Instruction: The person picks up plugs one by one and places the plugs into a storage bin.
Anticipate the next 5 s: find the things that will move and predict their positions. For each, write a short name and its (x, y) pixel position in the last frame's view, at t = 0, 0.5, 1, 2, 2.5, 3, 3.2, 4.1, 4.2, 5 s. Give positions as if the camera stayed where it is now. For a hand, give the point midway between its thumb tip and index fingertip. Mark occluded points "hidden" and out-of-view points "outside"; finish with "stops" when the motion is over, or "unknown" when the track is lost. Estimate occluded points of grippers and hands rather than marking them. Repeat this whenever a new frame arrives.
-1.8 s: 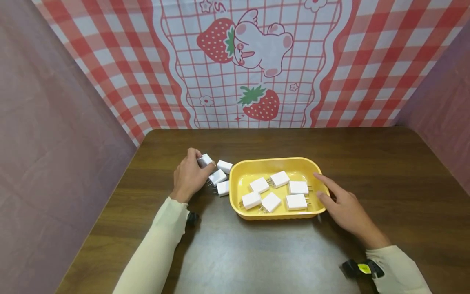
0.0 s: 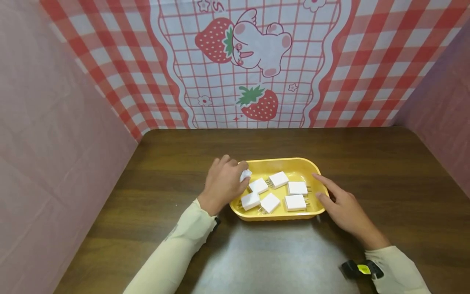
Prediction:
left hand: (252, 172) (252, 175) (241, 168) (219, 174) (221, 173) (220, 173) (219, 174) (217, 174) (216, 175) (211, 176)

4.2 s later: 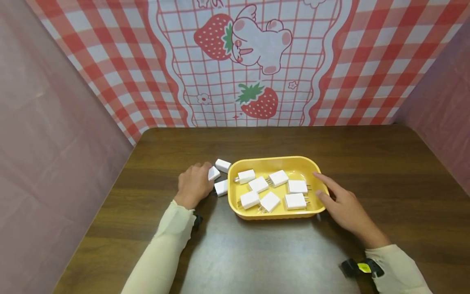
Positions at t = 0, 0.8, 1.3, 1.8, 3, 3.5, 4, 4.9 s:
white plug adapter: (214, 173) (211, 171) (211, 167) (214, 162) (252, 171) (282, 183) (285, 188) (282, 188)
left hand: (215, 173) (211, 174) (215, 165) (222, 159) (261, 167) (285, 183) (288, 184) (253, 161)

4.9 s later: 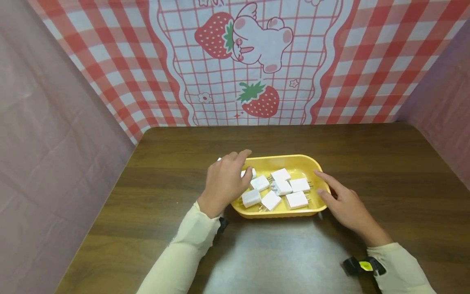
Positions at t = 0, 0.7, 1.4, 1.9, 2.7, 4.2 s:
white plug adapter: (223, 187) (223, 187) (223, 185) (224, 186) (224, 186) (221, 177)
left hand: (254, 160) (227, 166) (230, 182) (232, 184) (230, 186) (226, 175)

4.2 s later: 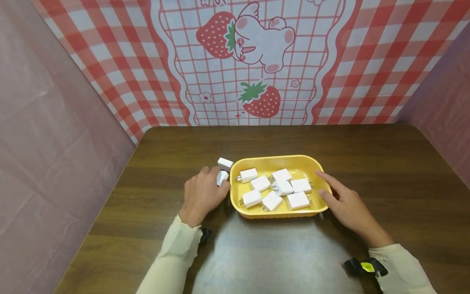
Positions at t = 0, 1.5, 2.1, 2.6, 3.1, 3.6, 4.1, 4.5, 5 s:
white plug adapter: (222, 177) (253, 185) (278, 193) (285, 194) (290, 197) (289, 204) stops
left hand: (227, 175) (261, 181) (284, 190) (290, 193) (291, 197) (293, 196) (293, 191) (287, 184) (265, 166)

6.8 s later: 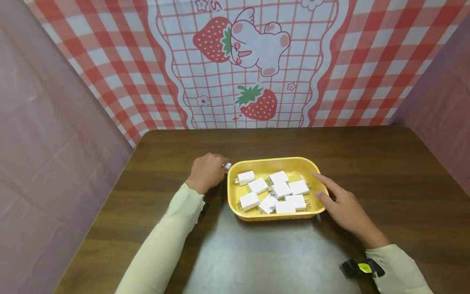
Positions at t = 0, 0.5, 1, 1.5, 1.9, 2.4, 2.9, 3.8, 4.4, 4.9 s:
white plug adapter: (228, 166) (223, 170) (223, 172) (223, 173) (223, 173) (222, 171) (224, 163) (256, 166) (263, 177) (265, 180)
left hand: (231, 165) (227, 170) (228, 174) (228, 172) (228, 175) (226, 171) (226, 163) (259, 166) (265, 179) (267, 179)

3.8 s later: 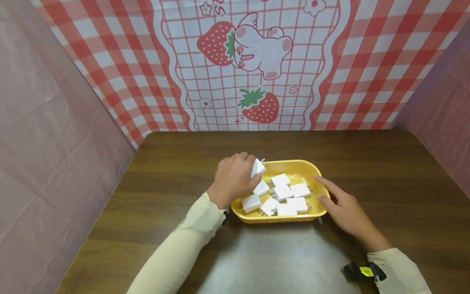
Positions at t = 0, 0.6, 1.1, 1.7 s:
white plug adapter: (258, 168) (265, 179) (267, 182) (265, 183)
left hand: (261, 168) (267, 181) (269, 181) (264, 179)

